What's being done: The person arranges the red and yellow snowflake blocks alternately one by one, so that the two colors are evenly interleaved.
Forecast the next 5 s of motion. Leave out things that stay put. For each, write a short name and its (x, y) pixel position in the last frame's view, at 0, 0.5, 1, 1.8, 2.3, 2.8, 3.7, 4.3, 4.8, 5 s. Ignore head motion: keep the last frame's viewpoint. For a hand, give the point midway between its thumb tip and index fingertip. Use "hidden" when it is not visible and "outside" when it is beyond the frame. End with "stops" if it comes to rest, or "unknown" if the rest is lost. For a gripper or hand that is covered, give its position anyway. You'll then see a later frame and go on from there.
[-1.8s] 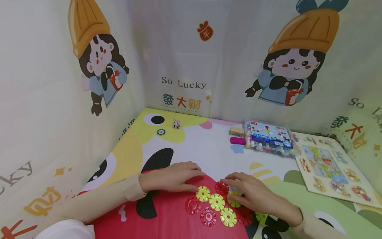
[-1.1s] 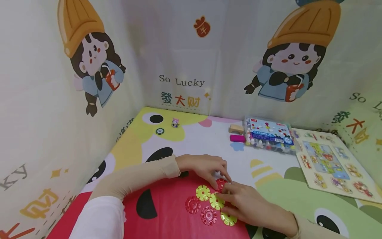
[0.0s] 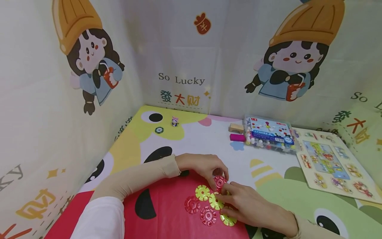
red snowflake block: (220, 182) (218, 183) (218, 179) (154, 150) stops
yellow snowflake block: (215, 200) (215, 200) (215, 200) (218, 199) (217, 200) (208, 174) (166, 152) stops
left hand: (223, 189) (221, 191) (219, 185) (155, 151) (154, 151) (154, 151) (155, 151) (165, 152) (188, 187) (183, 170)
right hand: (217, 210) (217, 210) (216, 206) (215, 204) (211, 207) (203, 180) (165, 154) (196, 192) (200, 200) (202, 198)

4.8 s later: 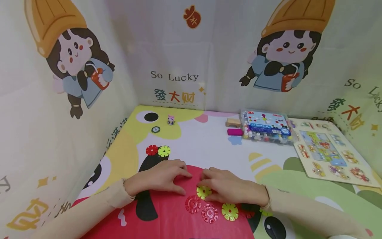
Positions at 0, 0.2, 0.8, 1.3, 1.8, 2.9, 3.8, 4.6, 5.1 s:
red snowflake block: (193, 204) (193, 204) (193, 204) (193, 206) (187, 211) (176, 152) stops
yellow snowflake block: (204, 191) (205, 190) (205, 191) hidden hidden (205, 193) (205, 194) (204, 188) (191, 154)
left hand: (188, 186) (182, 169) (165, 155) (166, 155) (166, 155) (166, 155) (177, 155) stops
right hand: (201, 198) (202, 196) (201, 198) (191, 211) (183, 219) (174, 155) (202, 199) (200, 194) (187, 158)

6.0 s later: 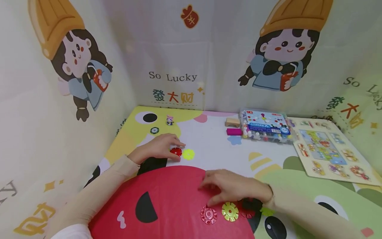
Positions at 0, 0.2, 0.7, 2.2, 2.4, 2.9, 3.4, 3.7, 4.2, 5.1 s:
red snowflake block: (208, 215) (209, 216) (209, 216) (201, 154) stops
yellow snowflake block: (236, 191) (236, 191) (236, 191) (236, 191) (236, 191) (234, 191) (233, 190) (231, 191) (232, 190) (224, 161)
left hand: (182, 154) (187, 156) (188, 156) (188, 156) (191, 156) (203, 157) stops
right hand: (202, 199) (206, 221) (206, 222) (202, 163) (216, 186) (234, 197) (232, 194) (230, 196) (229, 196) (220, 167)

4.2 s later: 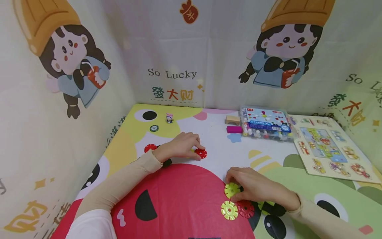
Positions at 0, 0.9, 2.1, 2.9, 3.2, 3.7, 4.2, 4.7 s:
yellow snowflake block: (232, 190) (223, 160) (214, 156) stops
red snowflake block: (251, 191) (251, 191) (251, 191) (251, 191) (254, 188) (255, 186) (246, 176) (226, 156)
right hand: (229, 195) (220, 166) (224, 217) (240, 201) (249, 190) (254, 190) (244, 181) (223, 160)

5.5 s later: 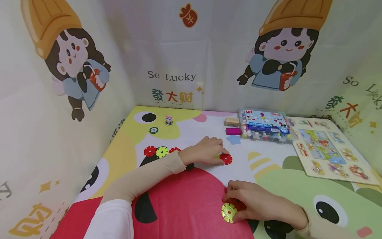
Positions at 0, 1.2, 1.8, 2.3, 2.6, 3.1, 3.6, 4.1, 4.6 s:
yellow snowflake block: (229, 212) (222, 220) (224, 215) (241, 160) stops
red snowflake block: (247, 205) (247, 205) (247, 205) (247, 205) (247, 205) (247, 205) (247, 211) (246, 212) (249, 192)
left hand: (227, 161) (227, 162) (227, 162) (227, 162) (227, 162) (236, 161) (243, 165) stops
right hand: (228, 215) (219, 229) (221, 223) (239, 163) (238, 163) (251, 204) (246, 217) (241, 221) (246, 196)

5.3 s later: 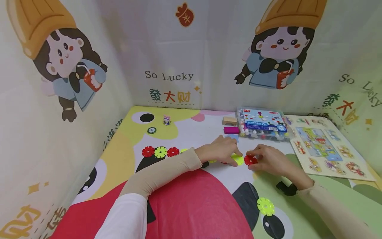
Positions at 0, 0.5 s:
left hand: (241, 164) (250, 164)
right hand: (249, 163) (266, 212)

